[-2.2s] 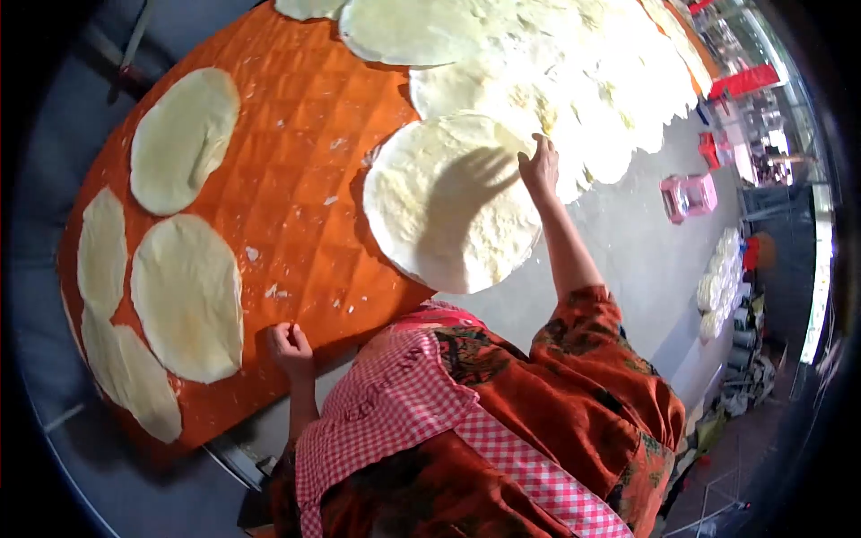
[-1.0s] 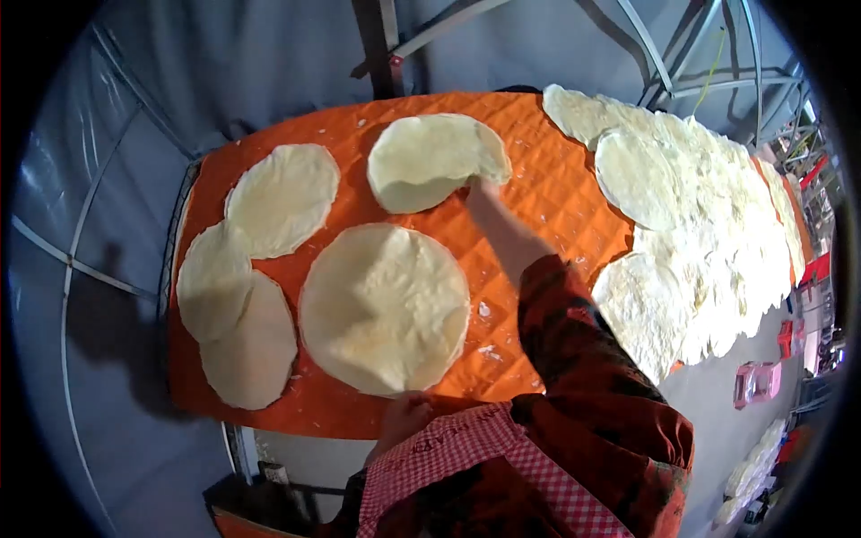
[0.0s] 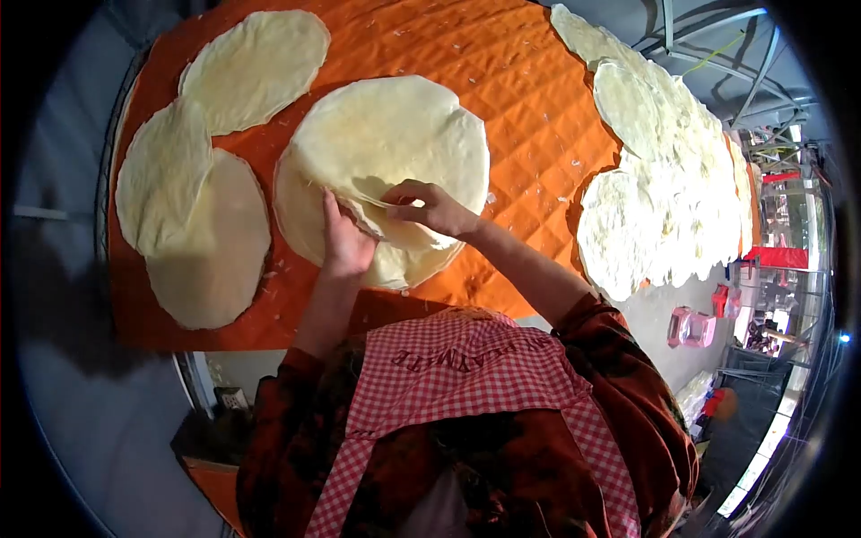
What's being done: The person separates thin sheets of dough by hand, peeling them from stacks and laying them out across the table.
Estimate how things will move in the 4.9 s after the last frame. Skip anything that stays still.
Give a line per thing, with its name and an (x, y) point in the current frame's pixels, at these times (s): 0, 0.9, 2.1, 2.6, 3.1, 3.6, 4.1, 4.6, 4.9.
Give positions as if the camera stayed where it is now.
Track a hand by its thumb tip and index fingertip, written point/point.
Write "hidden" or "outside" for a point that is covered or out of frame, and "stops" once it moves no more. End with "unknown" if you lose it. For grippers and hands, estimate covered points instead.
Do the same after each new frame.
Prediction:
thin stack of round dough sheets: (393, 151) (411, 164) (393, 161) (365, 176) (383, 175) (428, 12) (496, 25) (484, 27) (484, 27)
round thin dough sheet: hidden hidden hidden (458, 44) (571, 60) (571, 60) (571, 60) hidden hidden
thin stack of round dough sheets: (336, 242) (336, 242) (336, 242) (336, 242) (336, 242) (336, 242) (336, 242) (336, 242) (391, 182)
left hand: (323, 190)/(361, 174) (323, 236)/(336, 217) (371, 204)/(353, 186) (305, 230)/(302, 225) (318, 233)/(319, 228) (301, 206)/(311, 196) (346, 228)/(346, 223) (351, 252)/(352, 245) (347, 249)/(351, 241)
right hand: (394, 213)/(388, 200) (647, 171)/(661, 171) (397, 206)/(398, 200) (534, 27)/(537, 25) (521, 151)/(507, 128) outside (528, 51)/(535, 50) (514, 81)/(520, 72) (457, 176)/(458, 181)

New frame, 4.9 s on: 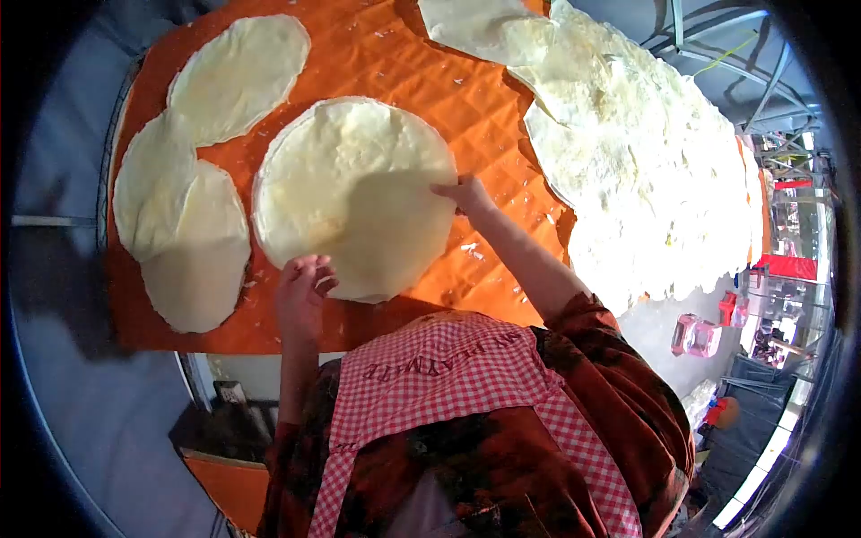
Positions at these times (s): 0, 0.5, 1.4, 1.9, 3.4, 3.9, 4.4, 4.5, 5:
thin stack of round dough sheets: (355, 198) (257, 155) (333, 196) (333, 193) (325, 216) (321, 221) (334, 210) (335, 208) (323, 243)
round thin dough sheet: hidden hidden hidden hidden hidden (311, 223) (326, 210) (327, 211) (527, 175)
left hand: (308, 268)/(313, 260) (227, 266)/(264, 227) (311, 258)/(315, 238) (319, 256)/(312, 236) (296, 279)/(299, 260) (305, 267)/(298, 240) (302, 268)/(303, 255) (290, 286)/(284, 271) (259, 293)/(266, 274)
right hand: (432, 187)/(436, 191) (310, 241)/(290, 220) (333, 258)/(326, 237) (332, 251)/(333, 234) (319, 281)/(314, 248) (301, 241)/(301, 232) (321, 237)/(313, 226) (343, 195)/(337, 189) (537, 218)/(552, 198)

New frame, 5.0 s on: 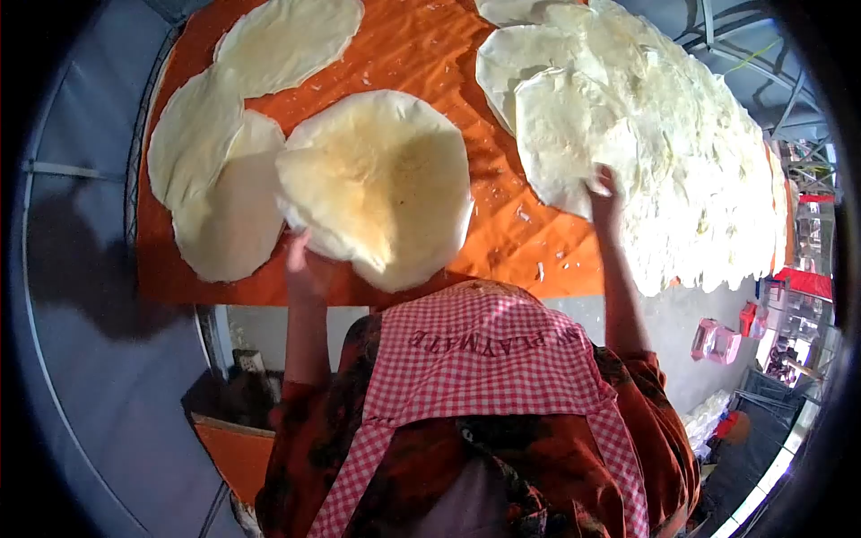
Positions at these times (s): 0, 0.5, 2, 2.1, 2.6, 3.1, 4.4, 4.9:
thin stack of round dough sheets: (377, 186) (377, 186) (428, 193) (446, 196) outside outside stops
round thin dough sheet: (574, 141) (566, 118) stops
round thin dough sheet: hidden (388, 178) (570, 195) stops
thin stack of round dough sheets: (289, 42) (289, 42) (289, 42) (289, 42) (289, 42) (286, 37) (288, 117) (291, 115)
left hand: (306, 230)/(314, 213) (322, 219)/(334, 197) (342, 205)/(354, 190) (326, 189)/(350, 173) (334, 199)/(330, 196) (331, 201)/(330, 193) (231, 163)/(256, 145) (239, 163)/(252, 150)
right hand: (583, 182)/(597, 166) (369, 203)/(375, 197) (405, 261)/(405, 220) (398, 203)/(401, 188) outside (345, 30)/(350, 37) (272, 166)/(276, 150) (251, 167)/(266, 152)

